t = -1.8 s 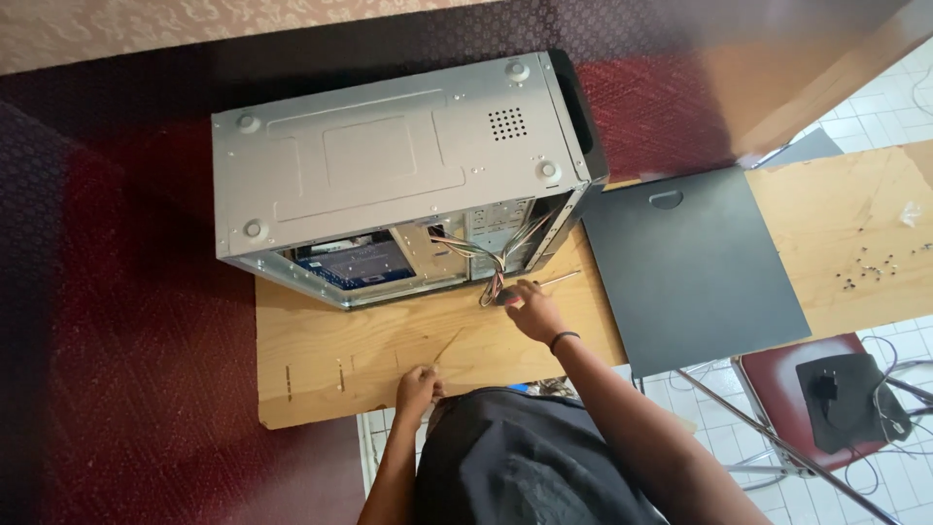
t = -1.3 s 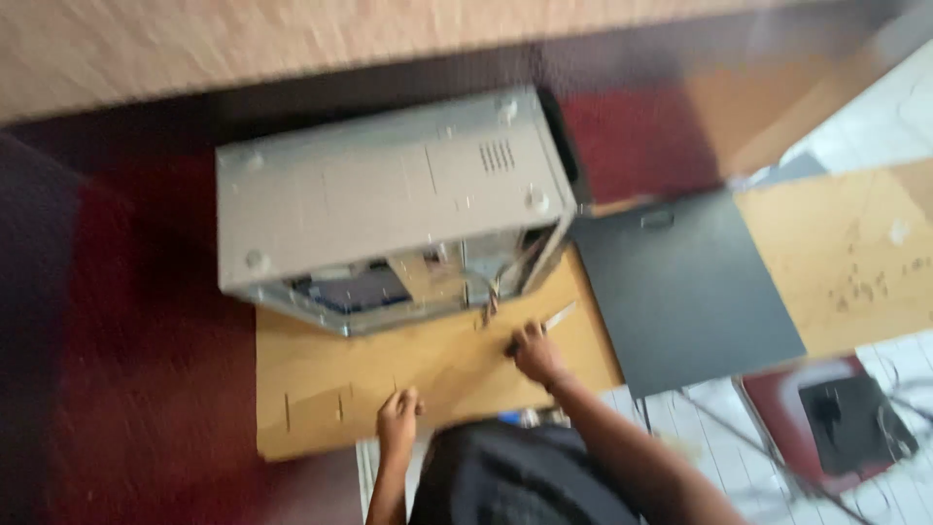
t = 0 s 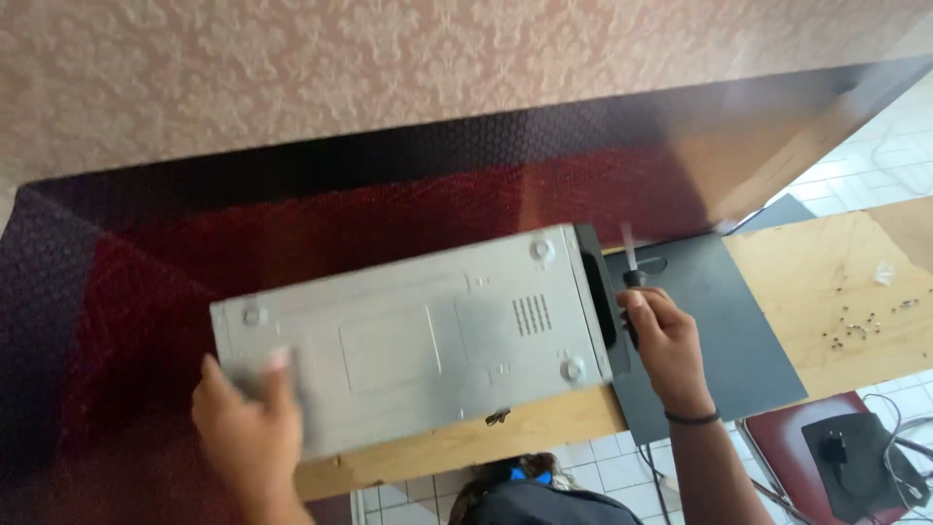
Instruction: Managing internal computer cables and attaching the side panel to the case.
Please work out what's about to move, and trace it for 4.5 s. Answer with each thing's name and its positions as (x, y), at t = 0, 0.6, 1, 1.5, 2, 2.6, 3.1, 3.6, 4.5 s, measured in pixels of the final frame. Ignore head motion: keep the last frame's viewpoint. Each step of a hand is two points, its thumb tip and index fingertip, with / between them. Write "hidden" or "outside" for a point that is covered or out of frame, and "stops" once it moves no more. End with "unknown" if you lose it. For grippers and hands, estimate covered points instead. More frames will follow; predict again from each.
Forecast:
open computer tower case: (415, 343) (449, 437) (453, 412) (472, 363) (465, 368) (464, 364) (470, 360) (470, 360) (459, 354)
red and black screwdriver: (633, 280) (659, 451) (639, 484) (634, 435) (641, 439) (715, 480) (706, 473) (651, 424) (619, 423)
yellow, orange and red power cable bundle: hidden (431, 387) (431, 387) (431, 387) (431, 387) (431, 387) (431, 387) (431, 387) (397, 316)
left hand: (277, 360)/(209, 358) outside outside (359, 509)/(364, 499) (355, 507)/(354, 498) (381, 439)/(354, 441) (468, 349)/(426, 328) (449, 374)/(413, 349) (446, 313)/(435, 323)
right hand: (636, 298)/(616, 304) (647, 500)/(638, 483) (625, 524)/(614, 498) (613, 459)/(618, 457) (620, 456)/(625, 440) (708, 446)/(713, 462) (693, 435)/(695, 452) (626, 427)/(630, 430) (587, 419)/(610, 431)

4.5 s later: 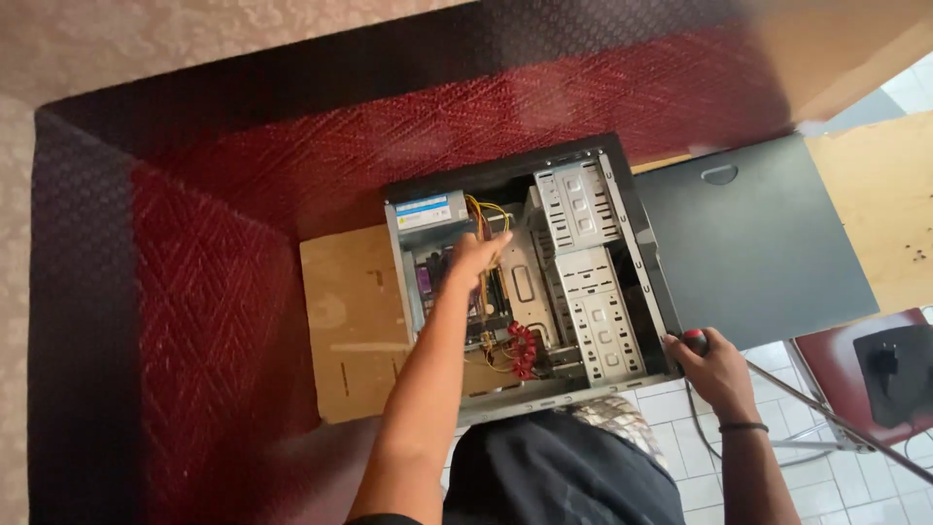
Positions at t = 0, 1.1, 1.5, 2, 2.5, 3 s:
red and black screwdriver: (697, 346) (669, 293) (667, 293) (669, 290) stops
yellow, orange and red power cable bundle: (487, 241) (535, 231) (515, 237) (513, 234) (513, 233) (499, 251)
left hand: (509, 237)/(496, 247) (487, 197)/(495, 221) (483, 215)/(485, 219) (494, 231)/(497, 251) (478, 219)/(485, 250) (477, 230)/(489, 238)
right hand: (666, 342)/(687, 354) (651, 299)/(667, 298) (649, 302)/(666, 299) (650, 297)/(671, 301) stops

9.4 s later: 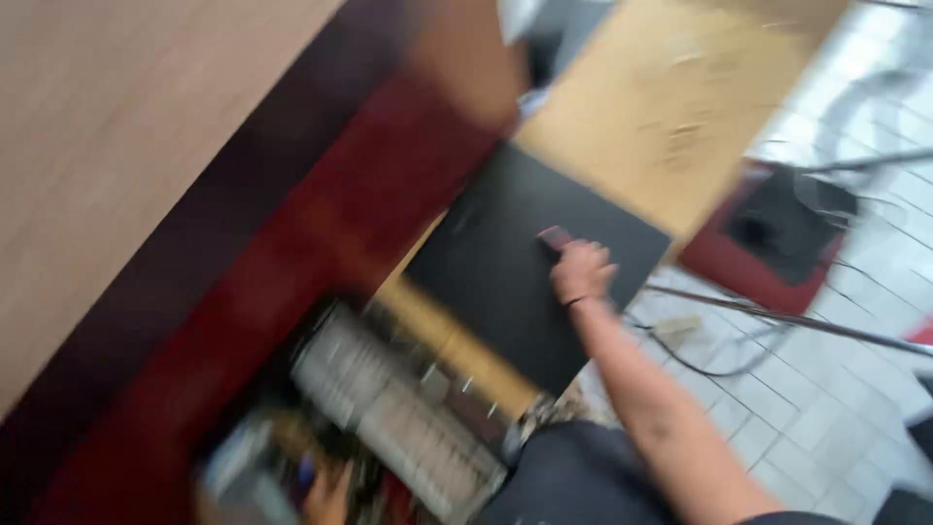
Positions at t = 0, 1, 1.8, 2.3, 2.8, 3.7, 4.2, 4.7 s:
red and black screwdriver: (566, 248) (295, 456) (370, 462) (367, 457) (379, 448) (373, 449) stops
left hand: (344, 472)/(325, 461) (288, 497)/(297, 483) (360, 484)/(353, 453) (346, 468)/(357, 469) (358, 464)/(367, 457) (350, 473)/(356, 477) (359, 465)/(370, 467) (352, 469)/(361, 468)
right hand: (566, 265)/(568, 261) (306, 469)/(329, 456) (372, 468)/(394, 470) (371, 465)/(392, 466) (382, 455)/(402, 457) (376, 457)/(396, 459) stops

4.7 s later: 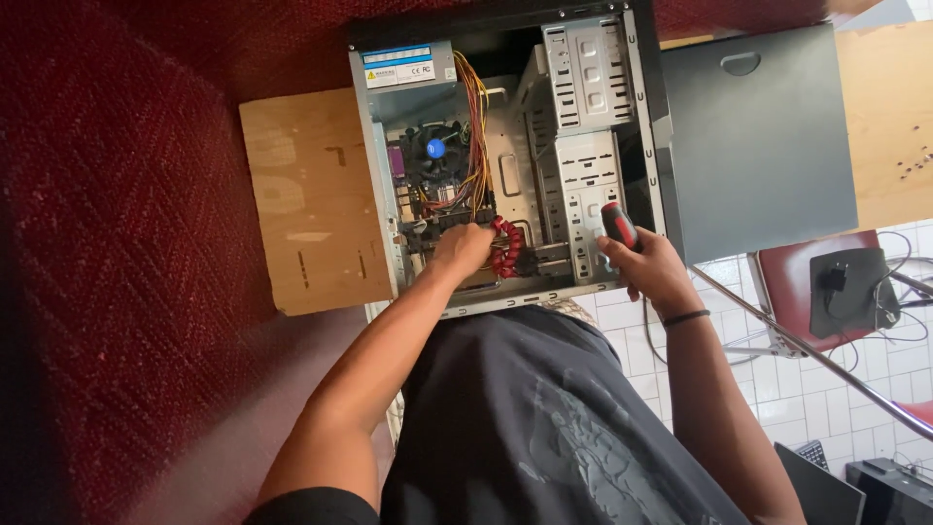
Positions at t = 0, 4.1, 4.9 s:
red and black screwdriver: (621, 232) outside (350, 271)
right hand: (601, 242)/(611, 257) outside (424, 216)/(422, 208)

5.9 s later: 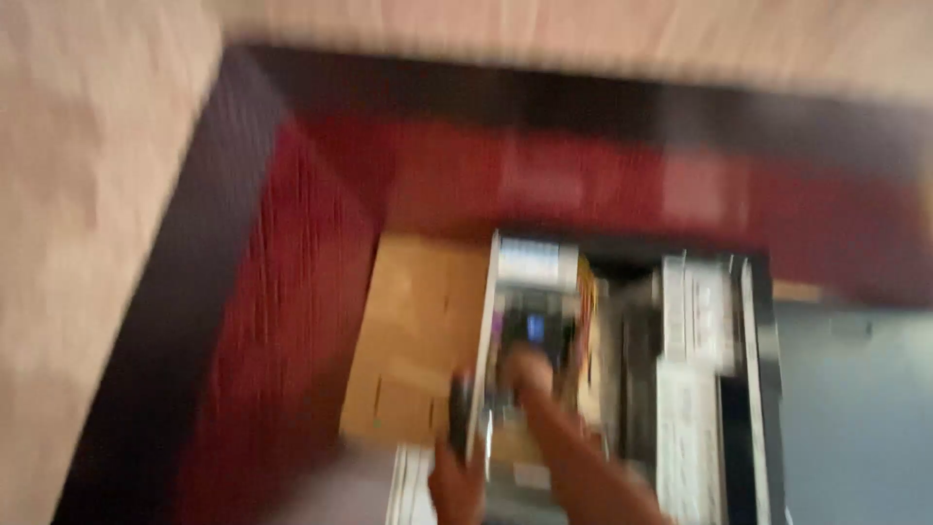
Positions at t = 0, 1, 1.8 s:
red and black screwdriver: (461, 420) (453, 417) (447, 403)
right hand: (506, 375)/(509, 380) (497, 370)/(503, 379) (498, 393)/(502, 389)

